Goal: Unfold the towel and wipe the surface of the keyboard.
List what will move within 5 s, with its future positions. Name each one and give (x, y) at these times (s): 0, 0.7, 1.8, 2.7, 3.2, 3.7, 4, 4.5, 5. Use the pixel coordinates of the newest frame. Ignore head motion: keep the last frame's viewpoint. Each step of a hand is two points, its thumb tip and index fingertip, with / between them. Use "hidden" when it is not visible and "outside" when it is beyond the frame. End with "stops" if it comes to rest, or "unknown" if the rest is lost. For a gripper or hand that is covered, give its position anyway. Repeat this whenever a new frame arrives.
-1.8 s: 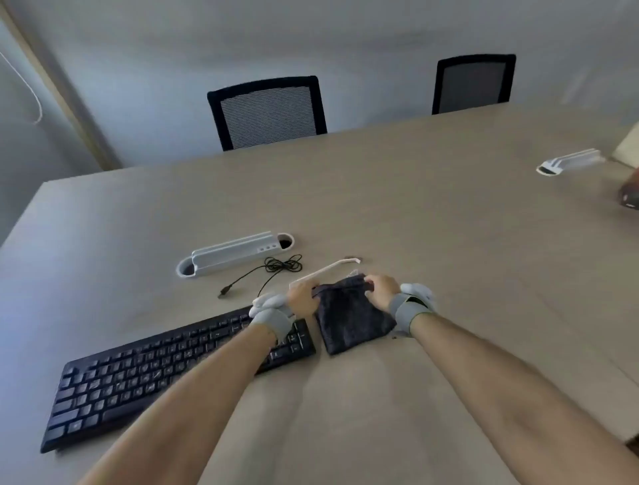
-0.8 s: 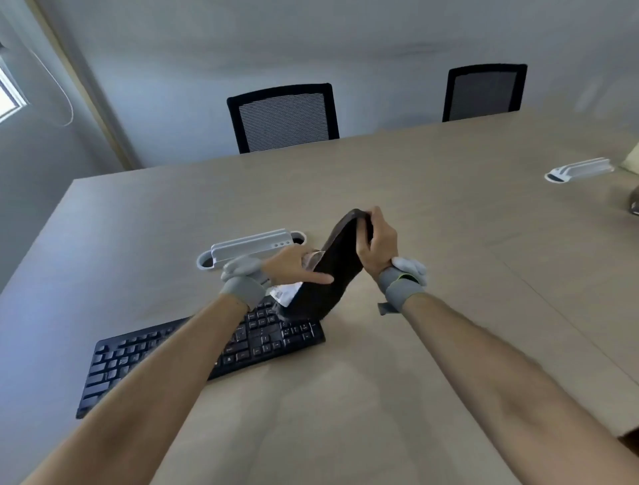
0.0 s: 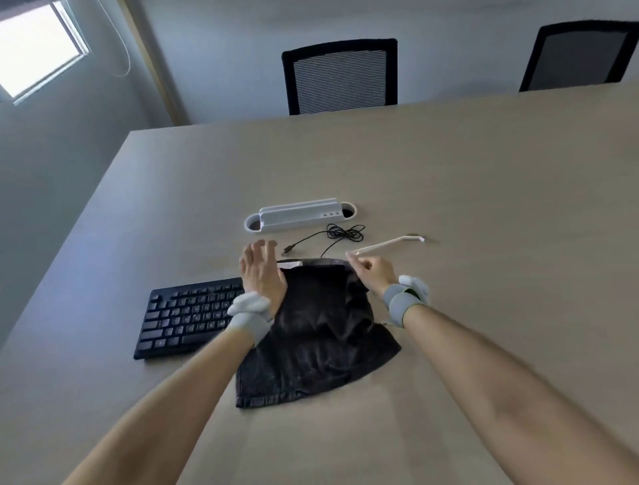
dark grey towel: (315, 335) (308, 319) (252, 334) (212, 345) (176, 334) (207, 312) (197, 331) (251, 317) (262, 314)
black keyboard: (225, 313) (237, 313) (269, 301) (253, 304) (264, 302) (259, 302) (257, 308) (244, 300) (244, 299)
left hand: (277, 272)/(275, 248) (346, 299)/(346, 277) (244, 304)/(231, 286) (177, 325)/(184, 308) (193, 297)/(195, 280) (240, 285)/(235, 267) (223, 297)/(224, 291) (305, 320)/(311, 310) (332, 318)/(348, 295)
right hand: (350, 253)/(348, 273) (364, 279)/(362, 284) (362, 274)/(357, 282) (359, 274)/(356, 278) (365, 272)/(364, 278) stops

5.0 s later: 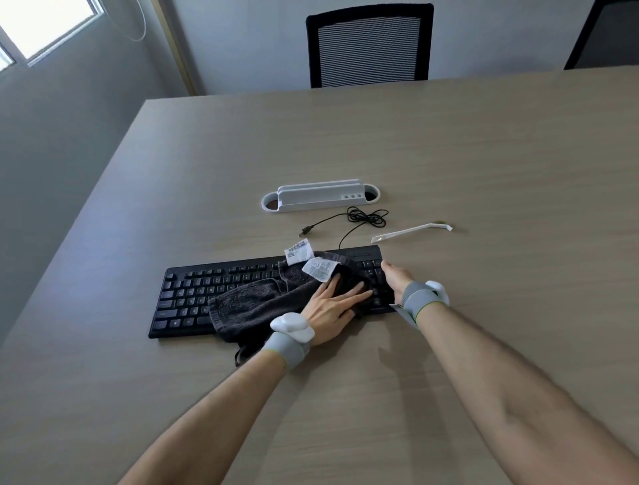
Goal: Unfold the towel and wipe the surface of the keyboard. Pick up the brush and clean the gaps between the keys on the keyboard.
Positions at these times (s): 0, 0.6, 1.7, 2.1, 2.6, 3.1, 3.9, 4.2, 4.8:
dark grey towel: (280, 298) (285, 309) (277, 308) (341, 286) (437, 261) (429, 248) (446, 294) stops
white long-handled brush: (411, 229) (411, 229) (411, 229) (411, 229) (405, 232) (406, 233) (340, 243) (327, 246) (322, 294)
black keyboard: (260, 280) (273, 290) stops
left hand: (351, 306)/(369, 283) (278, 277)/(281, 278) (289, 241)/(302, 226) (311, 224)/(312, 213) (367, 234)/(374, 231) (369, 239)/(377, 243) (317, 283)/(316, 270) (305, 274)/(302, 291) (298, 300)/(287, 323)
right hand: (381, 260)/(382, 269) (384, 262)/(382, 268) (329, 288)/(324, 263) (340, 257)/(340, 241) (438, 254)/(435, 234) (406, 270)/(409, 256) (349, 225)/(352, 231) (346, 251)/(350, 255) (378, 270)/(395, 283)

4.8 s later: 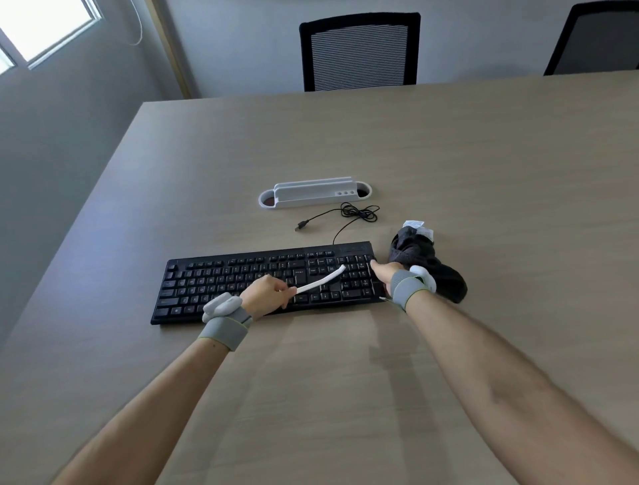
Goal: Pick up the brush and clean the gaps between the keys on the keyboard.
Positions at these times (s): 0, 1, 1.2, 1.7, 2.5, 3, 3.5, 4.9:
white long-handled brush: (318, 283) (302, 269) (300, 247) (239, 253) (293, 229) (266, 236) (211, 254) (262, 264)
black keyboard: (268, 282) (280, 279) (281, 277) (281, 278) (287, 257) (292, 257) (290, 259) (292, 254)
left hand: (296, 287)/(285, 307) (286, 254)/(270, 261) (281, 238)/(267, 247) (225, 240)/(208, 249) (274, 219)/(262, 232) (247, 226)/(236, 239) (194, 242)/(181, 258) (238, 266)/(231, 281)
right hand: (370, 260)/(387, 273) (380, 254)/(377, 271) (373, 251)/(373, 270) (374, 249)/(378, 272) (397, 212)/(396, 243) (406, 207)/(404, 240) (401, 203)/(405, 239) (393, 193)/(392, 228)

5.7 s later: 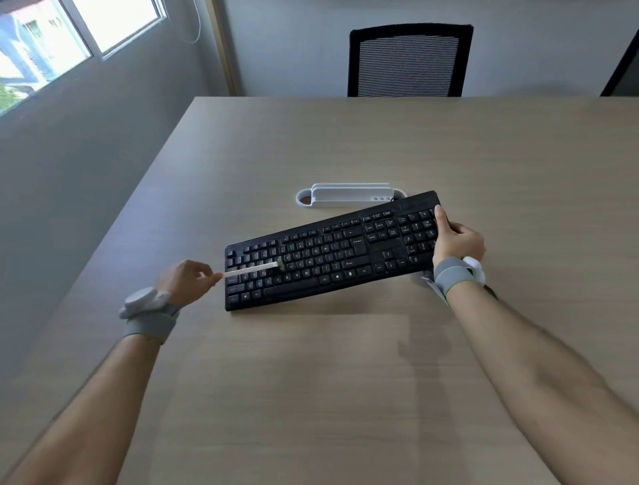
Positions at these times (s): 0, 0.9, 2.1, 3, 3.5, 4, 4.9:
white long-handled brush: (250, 269) (288, 261) (215, 280) (240, 266) (259, 241) (292, 227) (238, 260)
left hand: (223, 270)/(216, 283) (262, 259)/(257, 266) (191, 272)/(181, 278) (212, 260)/(206, 270) (236, 232)/(229, 239) (269, 217)/(262, 221) (214, 258)/(206, 265)
right hand: (439, 202)/(433, 236) (433, 197)/(426, 227) (432, 198)/(430, 236) (428, 199)/(424, 226) (429, 201)/(423, 231) (428, 199)/(423, 224) (432, 201)/(426, 225)

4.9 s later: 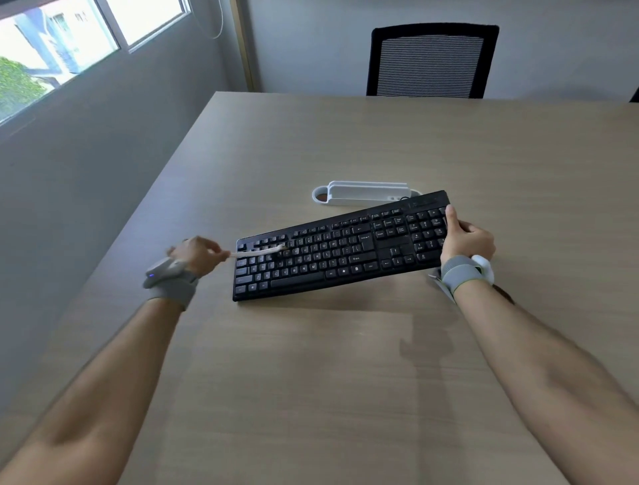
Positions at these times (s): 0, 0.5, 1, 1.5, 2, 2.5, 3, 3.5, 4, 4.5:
white long-handled brush: (255, 253) (306, 244) (290, 245) (225, 273) (307, 261) (365, 244) (365, 272) (368, 269) (374, 257) (376, 244)
black keyboard: (342, 247) (343, 245) (343, 243) (342, 243) (343, 243) (342, 257) (345, 260) (345, 259) stops
left hand: (232, 250)/(223, 256) (284, 231)/(276, 233) (263, 233)/(258, 237) (202, 266)/(192, 271) (283, 250)/(276, 253) (337, 245)/(325, 261) (340, 263)/(327, 280) (346, 264)/(331, 283) (352, 250)/(337, 268) (358, 229)/(345, 232)
right hand: (453, 202)/(445, 226) (451, 199)/(442, 222) (452, 197)/(444, 219) (449, 199)/(440, 225) (449, 199)/(441, 227) (466, 228)/(454, 258) (466, 237)/(454, 263) (464, 234)/(453, 261) (464, 229)/(455, 256) (462, 228)/(454, 254)

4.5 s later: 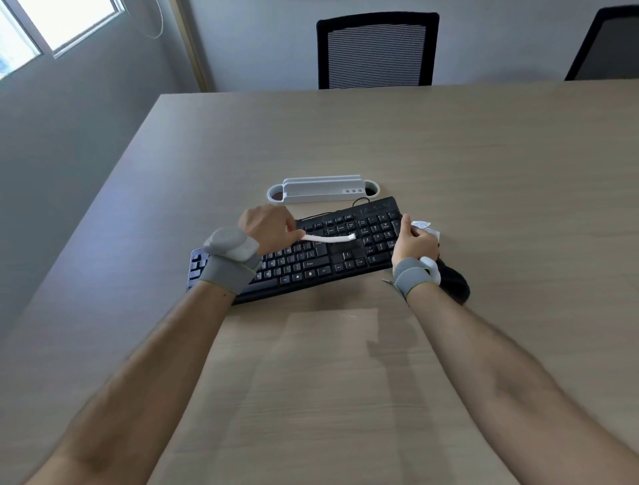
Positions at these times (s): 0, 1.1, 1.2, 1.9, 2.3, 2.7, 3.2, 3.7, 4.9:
white long-handled brush: (326, 239) (355, 246) (362, 252) (365, 246) (372, 263) (369, 254) (374, 265) (374, 270) (353, 291)
black keyboard: (296, 254) (292, 260) (292, 260) (290, 260) (289, 261) (286, 261) (288, 260) (290, 261) (287, 266)
left hand: (305, 226)/(293, 230) (338, 256)/(332, 275) (343, 261)/(337, 278) (345, 252)/(338, 268) (347, 266)/(344, 276) (351, 265)/(350, 278) (359, 279)/(360, 293) (359, 285)/(358, 301) (347, 302)/(351, 307)
right hand: (409, 215)/(402, 241) (407, 224)/(397, 247) (408, 224)/(396, 245) (404, 226)/(396, 247) (402, 232)/(398, 249) (396, 230)/(396, 245) (397, 229)/(397, 243) (396, 232)/(393, 249) (395, 240)/(389, 257)

